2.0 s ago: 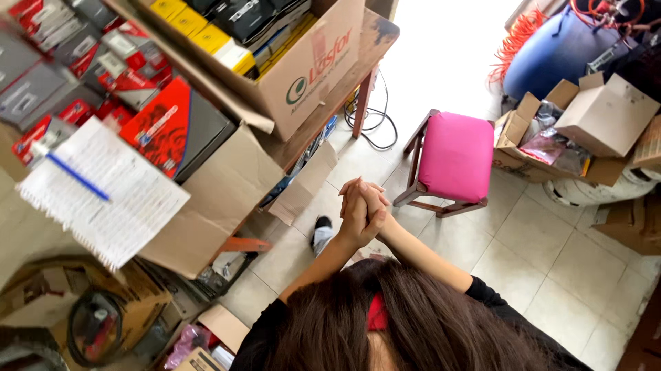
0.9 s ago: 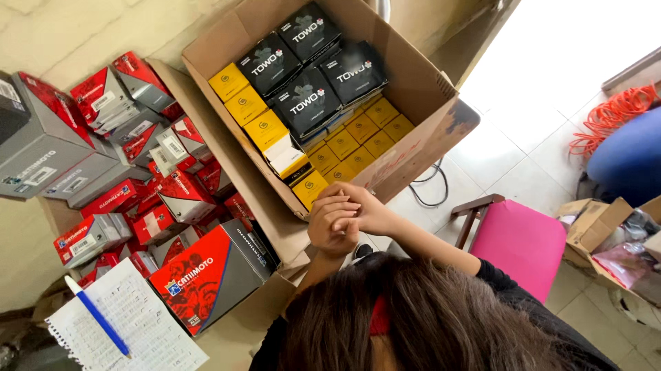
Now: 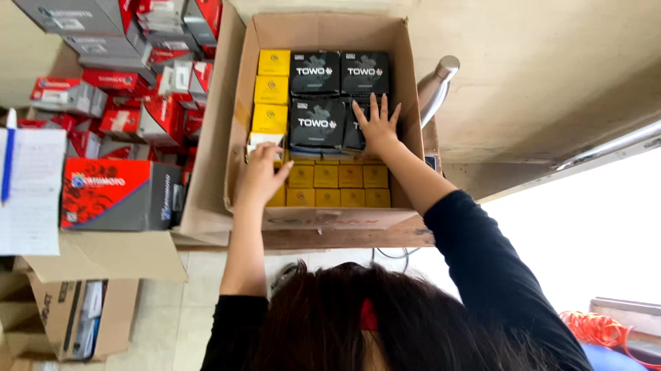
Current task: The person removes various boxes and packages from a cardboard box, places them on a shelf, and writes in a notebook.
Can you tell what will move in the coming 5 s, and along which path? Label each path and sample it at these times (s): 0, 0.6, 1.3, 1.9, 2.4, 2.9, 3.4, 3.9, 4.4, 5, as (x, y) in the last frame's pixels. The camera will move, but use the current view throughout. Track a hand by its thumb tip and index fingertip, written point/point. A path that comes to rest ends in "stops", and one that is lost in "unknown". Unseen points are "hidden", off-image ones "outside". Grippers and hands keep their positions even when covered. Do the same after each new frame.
black TOWO carburetor box: (367, 124) (364, 135) (258, 210) outside outside outside outside outside outside hidden
left hand: (292, 164)/(282, 152) (290, 167)/(281, 155) (244, 254)/(209, 216) outside outside outside outside unknown
right hand: (368, 159)/(355, 104) (362, 161)/(367, 101) (269, 268)/(214, 223) outside outside outside outside outside unknown

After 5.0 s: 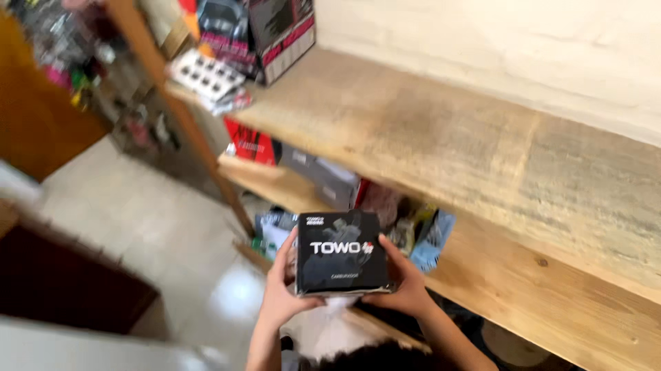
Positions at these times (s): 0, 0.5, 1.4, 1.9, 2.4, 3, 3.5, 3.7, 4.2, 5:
black TOWO carburetor box: (342, 253) (289, 118) (306, 63) (306, 56) (301, 43) (318, 64) (319, 163) (334, 233) (422, 369) (458, 343)
left hand: (327, 300)/(295, 228) (265, 148)/(266, 91) (291, 72)/(295, 65) (293, 75)/(287, 56) (291, 101)/(284, 73) (281, 84)/(275, 67) (257, 155)/(305, 151) (286, 233)/(322, 211) (389, 366)/(401, 324) (435, 336)/(441, 301)
right hand: (366, 298)/(382, 236) (289, 162)/(321, 109) (304, 75)/(332, 47) (311, 71)/(327, 42) (311, 65)/(320, 37) (330, 82)/(341, 60) (332, 209)/(350, 186) (326, 281)/(350, 259) outside outside/(492, 370)

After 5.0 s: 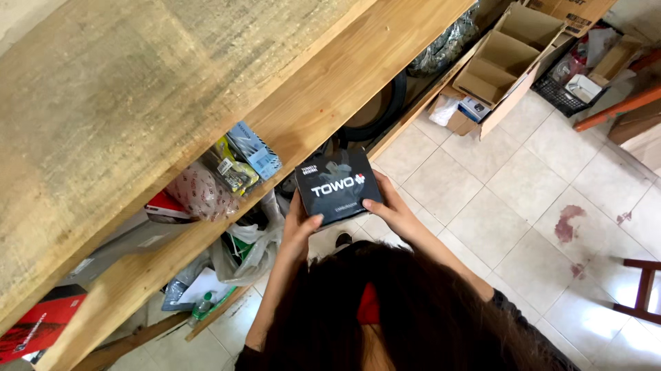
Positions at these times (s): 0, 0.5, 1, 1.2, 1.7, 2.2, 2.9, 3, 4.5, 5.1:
black TOWO carburetor box: (338, 188) (322, 175) (335, 138) (335, 130) (296, 101) (273, 106) (275, 114) (279, 113) hidden hidden
left hand: (325, 209)/(301, 179) (302, 189)/(298, 180) (316, 150)/(317, 152) (324, 144)/(316, 152) (322, 151)/(313, 161) (322, 155)/(315, 166) (330, 164)/(323, 174) (333, 162)/(326, 172) outside/(654, 263) outside
right hand: (363, 201)/(366, 168) (345, 172)/(344, 156) (353, 129)/(348, 133) (347, 120)/(349, 130) (312, 94)/(312, 96) (281, 82)/(280, 83) (286, 83)/(284, 90) (295, 82)/(291, 88) outside outside

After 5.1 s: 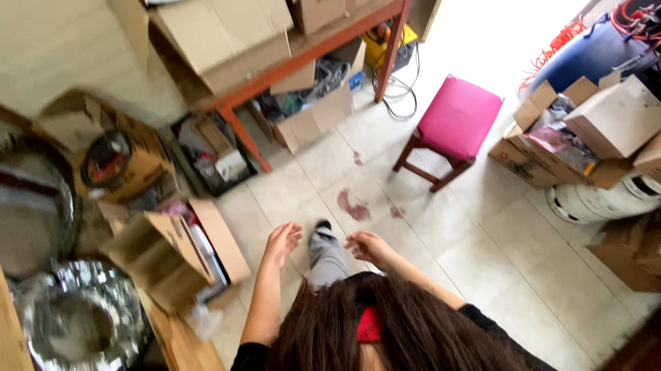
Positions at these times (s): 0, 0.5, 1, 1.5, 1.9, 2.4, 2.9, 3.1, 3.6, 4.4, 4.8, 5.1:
black TOWO carburetor box: hidden outside outside outside outside outside outside outside outside (314, 58) (325, 230) (359, 331)
left hand: (296, 224)/(299, 224) (308, 88)/(310, 92) outside outside outside outside outside outside outside (333, 64)/(313, 87) (355, 214)/(341, 262) (385, 315)/(390, 358)
right hand: (354, 235)/(350, 238) (350, 114)/(346, 118) outside outside outside outside outside outside outside (329, 27)/(314, 31) (327, 202)/(310, 212) (350, 301)/(333, 313)

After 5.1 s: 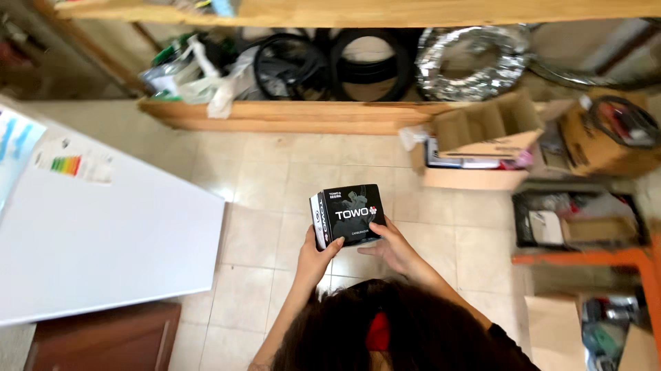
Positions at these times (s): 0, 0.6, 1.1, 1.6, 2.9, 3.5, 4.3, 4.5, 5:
black TOWO carburetor box: (348, 215) (308, 97) (271, 40) (247, 6) outside outside hidden hidden hidden
left hand: (351, 235)/(318, 222) (301, 111)/(288, 124) (268, 52)/(255, 60) (234, 9)/(236, 23) outside/(222, 3) (207, 9)/(227, 15) (367, 187)/(374, 200) (404, 233)/(406, 245) (557, 261)/(552, 271)
right hand: (372, 224)/(370, 209) (332, 111)/(336, 111) (294, 61)/(294, 62) (270, 40)/(275, 37) outside/(266, 2) (263, 21)/(265, 29) (338, 259)/(355, 257) (343, 293)/(359, 296) (472, 358)/(482, 360)

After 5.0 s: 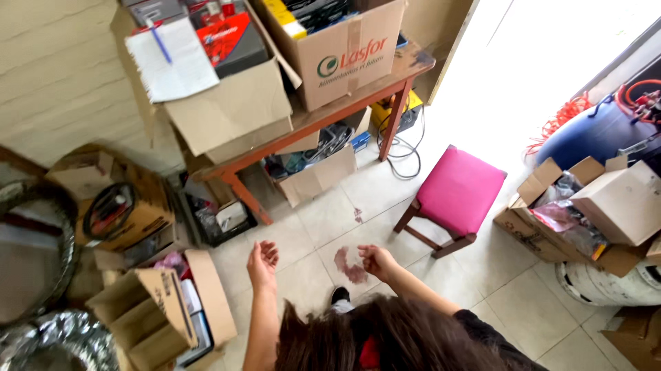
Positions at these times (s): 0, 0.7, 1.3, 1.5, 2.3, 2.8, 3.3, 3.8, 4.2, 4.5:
left hand: (259, 241)/(269, 240) (349, 86)/(354, 90) outside outside outside outside outside outside outside (354, 11)/(342, 15)
right hand: (365, 255)/(360, 246) (424, 117)/(423, 112) outside outside outside outside outside outside outside outside

